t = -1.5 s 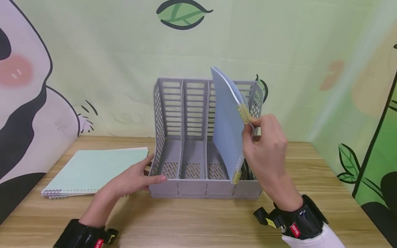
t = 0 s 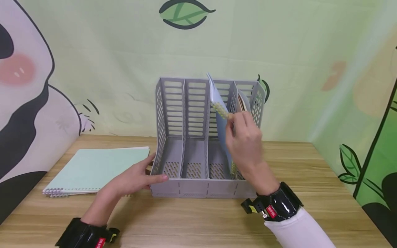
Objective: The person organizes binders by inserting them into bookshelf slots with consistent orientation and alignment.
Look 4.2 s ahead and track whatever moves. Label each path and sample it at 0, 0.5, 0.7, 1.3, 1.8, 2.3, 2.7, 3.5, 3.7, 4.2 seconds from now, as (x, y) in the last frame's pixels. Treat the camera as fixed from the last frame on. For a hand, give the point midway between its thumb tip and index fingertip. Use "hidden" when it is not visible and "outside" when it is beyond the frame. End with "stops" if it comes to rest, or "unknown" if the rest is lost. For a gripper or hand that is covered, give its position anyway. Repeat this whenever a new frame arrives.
blue notebook with yellow rings: (222, 124) (217, 121) (217, 121) (217, 124) (216, 130) (215, 131) (214, 133) stops
right hand: (226, 121) (219, 123) (218, 125) (215, 127) (213, 133) (212, 135) (210, 136) (219, 151) (222, 156) (235, 168)

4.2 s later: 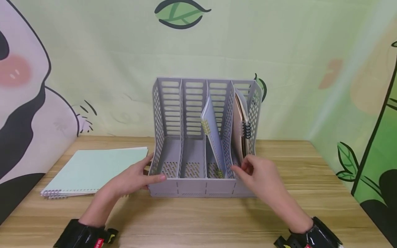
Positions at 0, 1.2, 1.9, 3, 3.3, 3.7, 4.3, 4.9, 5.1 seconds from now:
left hand: (162, 161) (161, 160) (161, 160) (151, 169) (149, 172) (145, 175) (136, 178) (131, 180) (131, 179)
right hand: (233, 167) (242, 160) stops

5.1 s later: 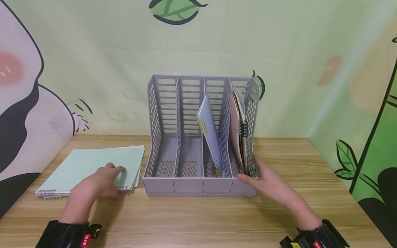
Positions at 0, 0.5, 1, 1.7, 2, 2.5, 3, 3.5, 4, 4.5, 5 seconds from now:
green notebook with purple rings: (92, 169) (92, 169) (93, 168) (94, 168) (94, 167) (94, 167) (92, 165) (94, 164) (99, 160) (106, 154) (111, 149)
left hand: (127, 179) (125, 178) (126, 175) (128, 167) (128, 163) (125, 160) (120, 153) (117, 149) (115, 145) (117, 143) (117, 141)

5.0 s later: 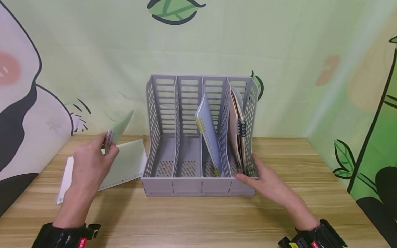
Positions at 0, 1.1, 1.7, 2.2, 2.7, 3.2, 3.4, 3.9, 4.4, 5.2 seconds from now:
green notebook with purple rings: (110, 149) (114, 144) (116, 142) (119, 139) (121, 136) (120, 136) (121, 136) (117, 135) stops
left hand: (116, 141) (115, 135) (116, 136) (113, 134) (110, 132) (108, 132) (107, 134) (102, 134) (98, 134) (104, 137)

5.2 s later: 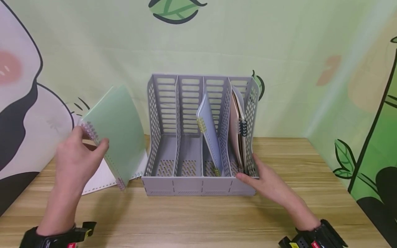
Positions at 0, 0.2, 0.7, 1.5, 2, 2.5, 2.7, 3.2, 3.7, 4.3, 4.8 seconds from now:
green notebook with purple rings: (116, 134) (116, 134) (115, 135) (114, 135) (113, 136) (112, 137) (111, 138) (110, 133) (110, 129) (110, 124) (109, 123)
left hand: (105, 136) (105, 137) (106, 138) (104, 137) (102, 139) (100, 136) (100, 136) (97, 135) stops

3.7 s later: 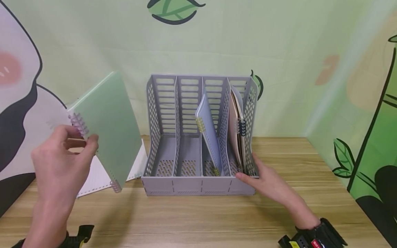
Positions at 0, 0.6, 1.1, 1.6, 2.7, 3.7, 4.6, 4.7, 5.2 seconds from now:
green notebook with purple rings: (109, 130) (110, 124) (108, 123) (104, 121) (113, 117) (136, 112) (164, 109) (167, 109) (177, 113)
left hand: (95, 135) (94, 134) (95, 136) (88, 138) (95, 143) (119, 136) (147, 126) (150, 125) (160, 124)

